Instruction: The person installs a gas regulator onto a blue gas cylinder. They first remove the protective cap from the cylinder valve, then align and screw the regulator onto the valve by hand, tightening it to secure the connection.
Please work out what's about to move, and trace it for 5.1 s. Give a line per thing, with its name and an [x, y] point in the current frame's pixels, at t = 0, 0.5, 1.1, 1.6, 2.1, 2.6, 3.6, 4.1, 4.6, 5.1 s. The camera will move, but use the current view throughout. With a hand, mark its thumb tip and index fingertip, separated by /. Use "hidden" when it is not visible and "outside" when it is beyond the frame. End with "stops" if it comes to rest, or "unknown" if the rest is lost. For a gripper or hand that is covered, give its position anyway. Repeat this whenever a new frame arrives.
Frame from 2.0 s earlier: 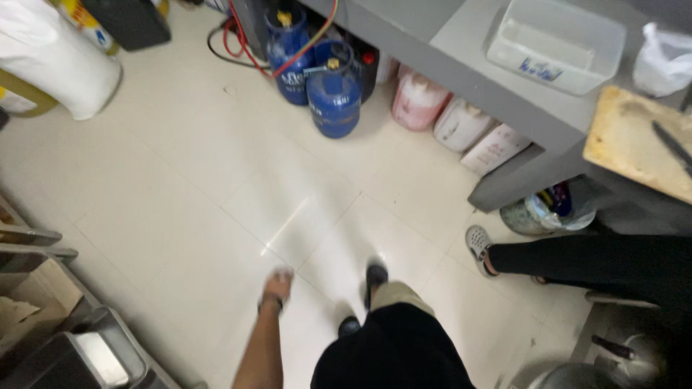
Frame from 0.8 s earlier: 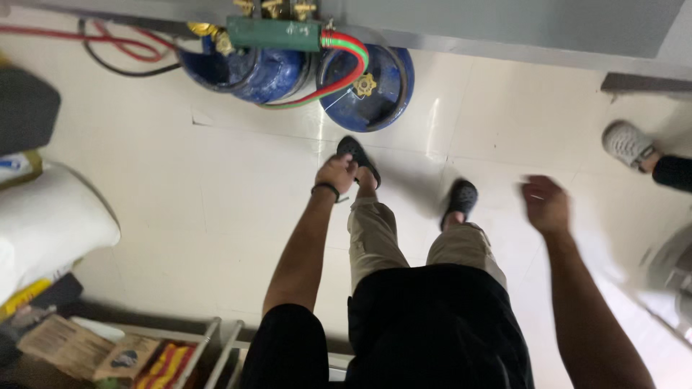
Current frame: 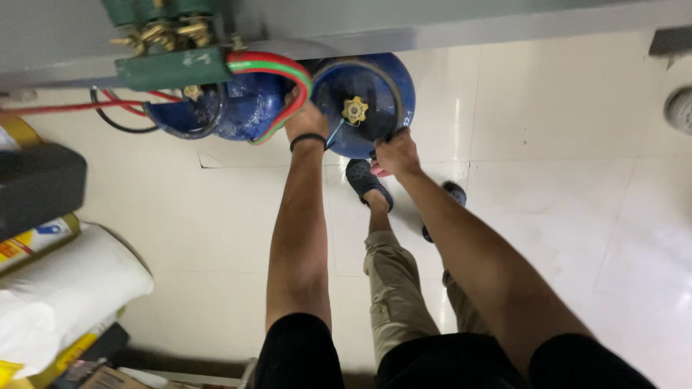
blue gas cylinder: [361, 106] [427, 102] [586, 65] [567, 43] [553, 41] [544, 43] [546, 38] [541, 29] [536, 35] [526, 32]
valve cap with light blue strap: [336, 130] [336, 130] [403, 111] [395, 110] [396, 116] [390, 125] [405, 113] [406, 112] [405, 117] [417, 108]
left hand: [315, 101]/[305, 95] [374, 158]/[377, 170] [445, 139]/[436, 136] [448, 140]/[431, 143] [447, 142]/[429, 145] stops
right hand: [375, 138]/[392, 136] [410, 103]/[431, 66] [442, 124]/[440, 116] [440, 113]/[439, 119] [432, 121]/[431, 121] [432, 121]/[427, 124] [438, 119]/[431, 127] [432, 123]/[430, 122] [424, 122]/[419, 127] [430, 126]/[432, 130]

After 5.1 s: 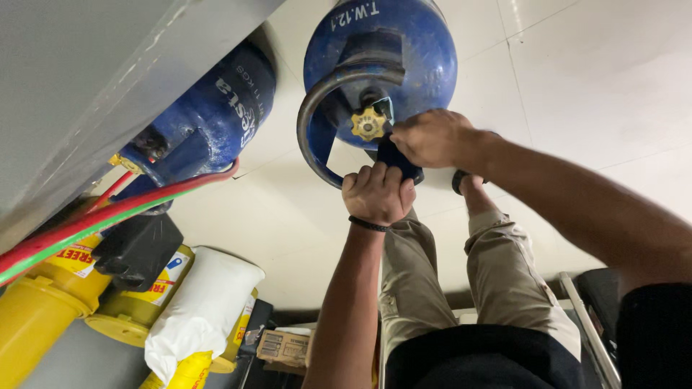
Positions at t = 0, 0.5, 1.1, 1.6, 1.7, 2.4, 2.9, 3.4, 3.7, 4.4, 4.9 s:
blue gas cylinder: [376, 84] [363, 92] [373, 103] [363, 117] [362, 118] [339, 130] [353, 174] [337, 214] stops
brass gas regulator with black hose: [118, 161] [118, 161] [118, 161] [118, 161] [118, 161] [118, 161] [118, 161] [118, 161] [118, 161] [212, 203] [237, 192]
valve cap with light blue strap: [386, 107] [388, 100] [395, 105] [403, 97] [404, 93] [394, 94] [394, 94] hidden hidden hidden hidden
left hand: [408, 172]/[394, 181] [407, 169]/[394, 178] [411, 173]/[399, 177] [427, 169]/[410, 176] [431, 169]/[414, 175] [449, 162]/[431, 164] [450, 183]/[446, 174] [270, 212]/[234, 199] [306, 176]/[290, 167] [294, 134]/[278, 117] [298, 116]/[301, 106]
right hand: [397, 138]/[405, 136] [391, 144]/[400, 141] [401, 160]/[399, 155] [427, 96]/[420, 84] [414, 92]/[404, 78] [478, 108]/[477, 84] [526, 201]/[521, 187] [481, 237]/[477, 224] [409, 200]/[407, 188] [314, 131]/[296, 124] [314, 166]/[307, 161]

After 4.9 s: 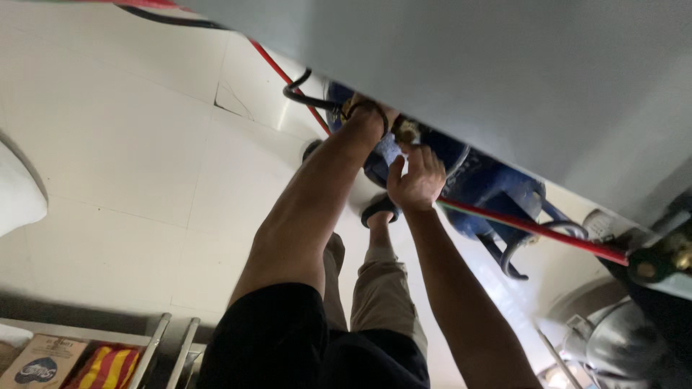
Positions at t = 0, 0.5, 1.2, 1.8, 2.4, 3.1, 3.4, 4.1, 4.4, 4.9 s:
left hand: [393, 108]/[390, 103] [398, 97]/[401, 87] [402, 110]/[405, 99] [397, 127]/[400, 115] [395, 104]/[399, 93] [392, 119]/[397, 108] [386, 124]/[391, 112] [380, 129]/[386, 117] [366, 121]/[372, 109] [365, 129]/[371, 116]
right hand: [402, 156]/[403, 148] [402, 161]/[400, 154] [399, 159]/[396, 153] [398, 160]/[395, 156] [401, 161]/[397, 155] [399, 161]/[397, 160] [401, 166]/[403, 158] [389, 158]/[410, 142] stops

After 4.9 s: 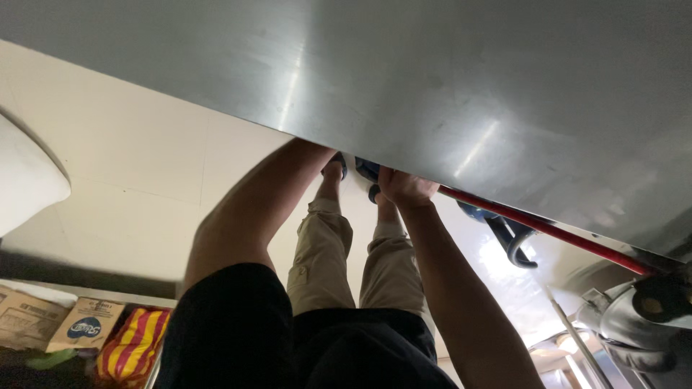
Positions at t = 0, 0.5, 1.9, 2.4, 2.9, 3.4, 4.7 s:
brass gas regulator with black hose: hidden hidden hidden hidden [366, 72] [361, 75] [366, 50]
left hand: [366, 114]/[372, 100] [377, 104]/[384, 90] [368, 118]/[376, 104] [373, 98]/[381, 85] [379, 92]/[391, 69] [373, 94]/[384, 74] [380, 75]/[400, 36]
right hand: [389, 154]/[408, 135] [397, 150]/[402, 143] [394, 150]/[415, 134] [397, 148]/[396, 139] [395, 125]/[395, 120] [390, 118]/[393, 113] [403, 105]/[406, 96]

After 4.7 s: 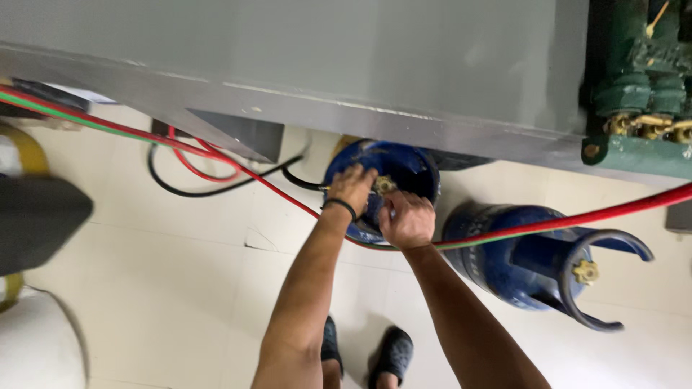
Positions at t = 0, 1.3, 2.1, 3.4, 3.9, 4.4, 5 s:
brass gas regulator with black hose: [353, 182] [363, 182] [358, 182] [361, 187] [354, 195] stops
left hand: [367, 195]/[373, 168] [368, 196]/[368, 178] [364, 194]/[366, 174] [366, 200]/[366, 182] [359, 204]/[359, 184] [360, 206]/[359, 183] [363, 208]/[361, 192]
right hand: [386, 205]/[387, 198] [388, 205]/[388, 197] [384, 202]/[385, 197] [386, 210]/[387, 204] [380, 217]/[384, 206] stops

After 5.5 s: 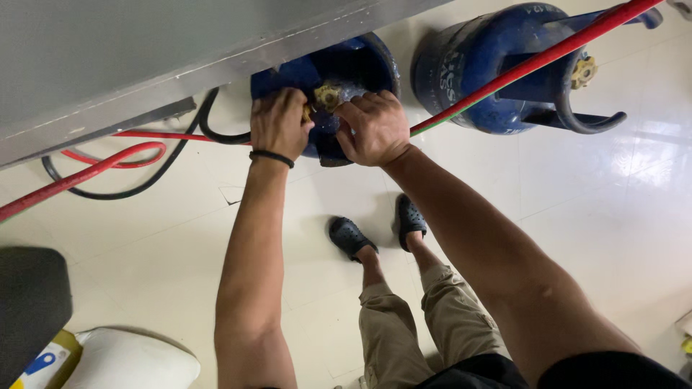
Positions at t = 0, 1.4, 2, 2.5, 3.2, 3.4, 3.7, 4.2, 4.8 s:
blue gas cylinder: [327, 95] [327, 95] [327, 95] [327, 95] [327, 95] [327, 95] [324, 98] [321, 77] hidden
brass gas regulator with black hose: [302, 111] [297, 115] [299, 111] [303, 111] [299, 186] [340, 230] [361, 250] [363, 254] [357, 263]
left hand: [314, 123]/[301, 96] [317, 125]/[302, 102] [315, 119]/[300, 93] [324, 121]/[304, 95] [324, 196]/[300, 166] [362, 236]/[341, 214] [381, 256]/[358, 235] [382, 260]/[360, 241] [378, 271]/[355, 248]
right hand: [344, 128]/[340, 113] [349, 136]/[347, 121] [350, 133]/[348, 119] [353, 133]/[349, 117] [350, 123]/[345, 110] [347, 123]/[343, 107] [375, 116]/[415, 72] [334, 100]/[339, 59] [423, 205]/[423, 185]

